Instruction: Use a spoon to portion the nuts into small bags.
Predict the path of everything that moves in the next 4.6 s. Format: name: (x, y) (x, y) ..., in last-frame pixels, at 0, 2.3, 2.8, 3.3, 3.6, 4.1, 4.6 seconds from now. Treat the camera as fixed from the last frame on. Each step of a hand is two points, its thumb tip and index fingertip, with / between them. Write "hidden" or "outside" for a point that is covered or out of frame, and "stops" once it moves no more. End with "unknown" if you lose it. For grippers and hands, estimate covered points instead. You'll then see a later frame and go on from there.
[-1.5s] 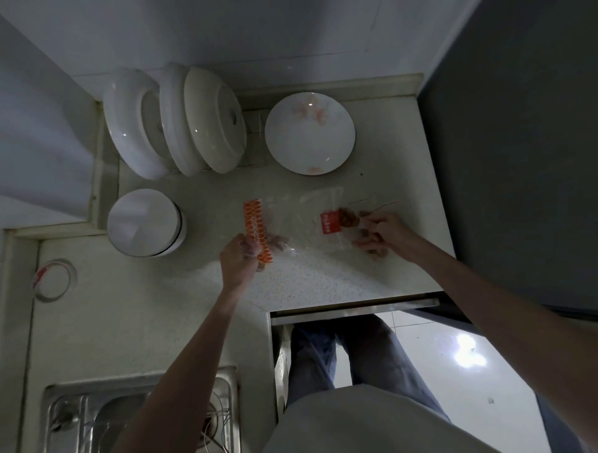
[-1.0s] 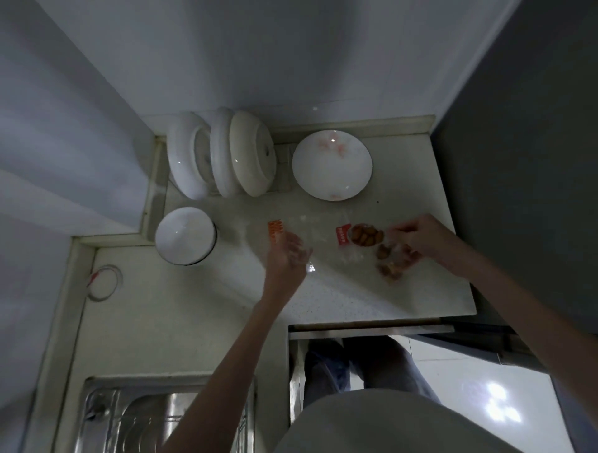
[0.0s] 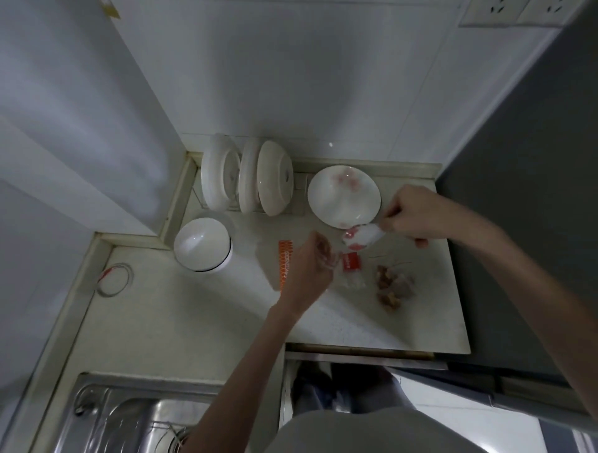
white spoon with red pattern: (365, 234) hidden hidden (331, 261) (349, 263) (391, 260) (357, 249)
large clear bag with orange strip and red label: (313, 260) (323, 266) (325, 268) (333, 264) (329, 260) (310, 259) (310, 259)
small clear zip bag of brown nuts: (328, 261) (305, 285) (301, 287) (294, 284) (285, 282) (276, 276) (331, 256)
left hand: (340, 255)/(330, 251) (306, 279)/(305, 279) (302, 282)/(302, 284) (299, 277)/(299, 279) (288, 276)/(289, 276) (280, 275)/(278, 268) (349, 259)/(339, 248)

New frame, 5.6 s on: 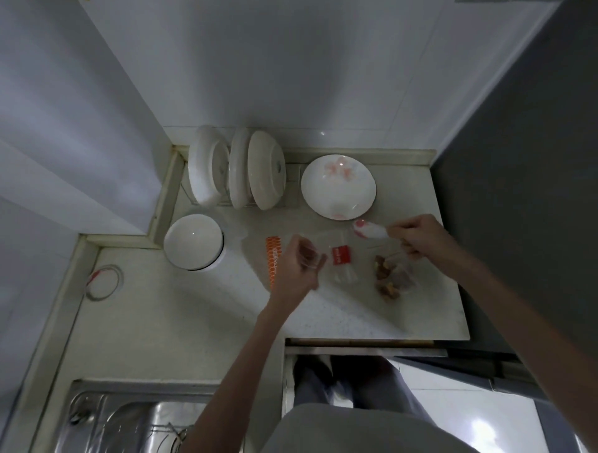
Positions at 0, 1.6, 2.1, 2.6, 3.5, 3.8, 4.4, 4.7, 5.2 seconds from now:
white spoon with red pattern: (373, 230) hidden hidden (318, 257) (372, 252) (379, 239) (396, 219) (425, 253) (434, 274)
large clear bag with orange strip and red label: (313, 258) (313, 261) (317, 263) (316, 257) (298, 261) stops
small clear zip bag of brown nuts: (311, 260) (291, 276) (285, 276) (278, 274) (334, 263) (357, 246) (322, 257) (358, 269) (396, 277)
left hand: (325, 257)/(316, 254) (292, 268)/(290, 265) (286, 267)/(284, 264) (277, 264)/(274, 261) (340, 262)/(340, 254) (364, 253)/(367, 234) (341, 244)/(329, 241) (379, 262)/(365, 247) (410, 266)/(409, 257)
right hand: (389, 232)/(386, 234) (331, 269)/(325, 268) unknown

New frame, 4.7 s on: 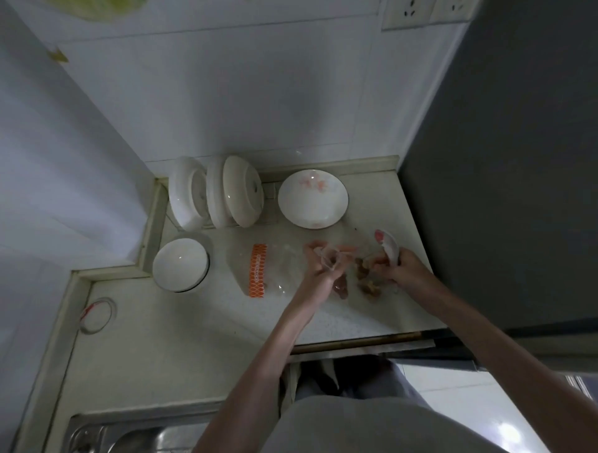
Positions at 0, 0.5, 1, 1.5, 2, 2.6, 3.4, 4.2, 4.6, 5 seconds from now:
white spoon with red pattern: (388, 246) (399, 264) (402, 278) (423, 269) (393, 346) (341, 349) outside outside hidden hidden
small clear zip bag of brown nuts: (335, 270) (372, 273) (373, 295) (395, 281) stops
left hand: (346, 258)/(333, 247) (374, 258)/(374, 252) (378, 288)/(378, 284) (333, 316)/(345, 304) (280, 353)/(286, 344) outside outside outside unknown
right hand: (373, 267)/(369, 260) (375, 282)/(375, 274) (382, 289)/(386, 288) (409, 277)/(410, 272) (405, 352)/(406, 361) (356, 346)/(365, 354) outside outside unknown

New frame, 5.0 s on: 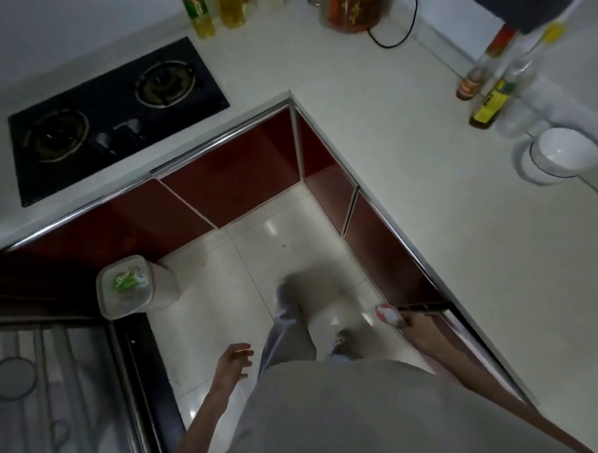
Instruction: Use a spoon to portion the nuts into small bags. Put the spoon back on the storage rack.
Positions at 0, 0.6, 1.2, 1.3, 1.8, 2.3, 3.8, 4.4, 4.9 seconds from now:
white spoon with red pattern: (391, 316) (370, 201) outside outside outside outside hidden hidden hidden
left hand: (244, 360)/(251, 351) (250, 179)/(258, 174) (314, 83)/(325, 75) (319, 76)/(330, 68) (328, 61)/(338, 56) (338, 49)/(350, 48) (424, 286)/(417, 292) (546, 430)/(537, 435) outside
right hand: (405, 329)/(399, 328) (370, 209)/(368, 218) outside outside outside outside (271, 376)/(284, 367) outside outside

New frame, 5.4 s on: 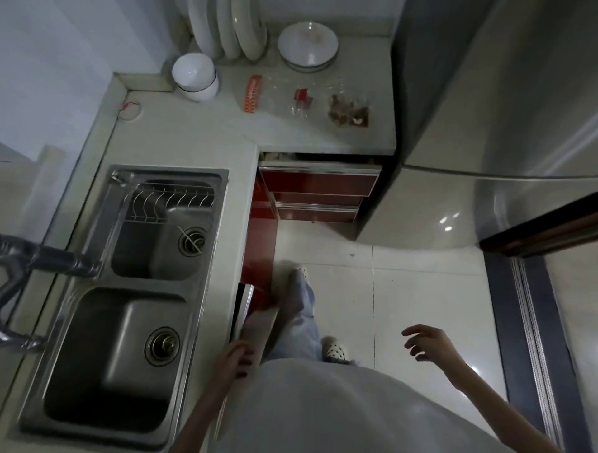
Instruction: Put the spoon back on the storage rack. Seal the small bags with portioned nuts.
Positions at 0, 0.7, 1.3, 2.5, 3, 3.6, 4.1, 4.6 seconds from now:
small clear zip bag of brown nuts: (359, 114) (359, 114) (361, 112) (311, 67) (314, 61) (318, 68) (321, 77) (308, 122)
left hand: (243, 353)/(252, 351) (249, 196)/(256, 195) (256, 169)/(263, 168) (294, 46)/(299, 38) (294, 36)/(297, 33) (303, 45)/(305, 42) (309, 64)/(314, 58) (295, 107)/(303, 106)
right hand: (422, 346)/(405, 340) (378, 205)/(365, 201) (368, 102)/(367, 88) (323, 39)/(315, 38) (333, 34)/(325, 34) (329, 42)/(324, 39) (330, 57)/(326, 56) (321, 107)/(316, 110)

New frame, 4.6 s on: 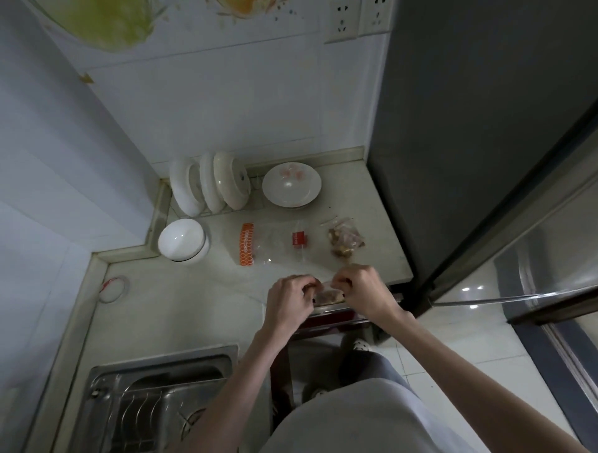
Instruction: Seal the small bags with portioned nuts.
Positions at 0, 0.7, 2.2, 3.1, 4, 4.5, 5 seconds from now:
small clear zip bag of brown nuts: (327, 293) (251, 287) (231, 282) stops
small clear zip bag of pale mixed nuts: (344, 234) (344, 234) (340, 223) (328, 216) (324, 227) (325, 231) (320, 227)
left hand: (312, 288)/(321, 286) (239, 290)/(244, 290) (319, 237)/(313, 227) (309, 205)/(313, 200) (307, 215)/(306, 214) (311, 220)/(311, 216) (309, 218)/(311, 216)
right hand: (342, 282)/(336, 286) (303, 268)/(296, 267) (345, 226)/(342, 226) (347, 196)/(342, 195) (349, 210)/(342, 209) (341, 214)/(338, 215) (327, 214)/(326, 212)

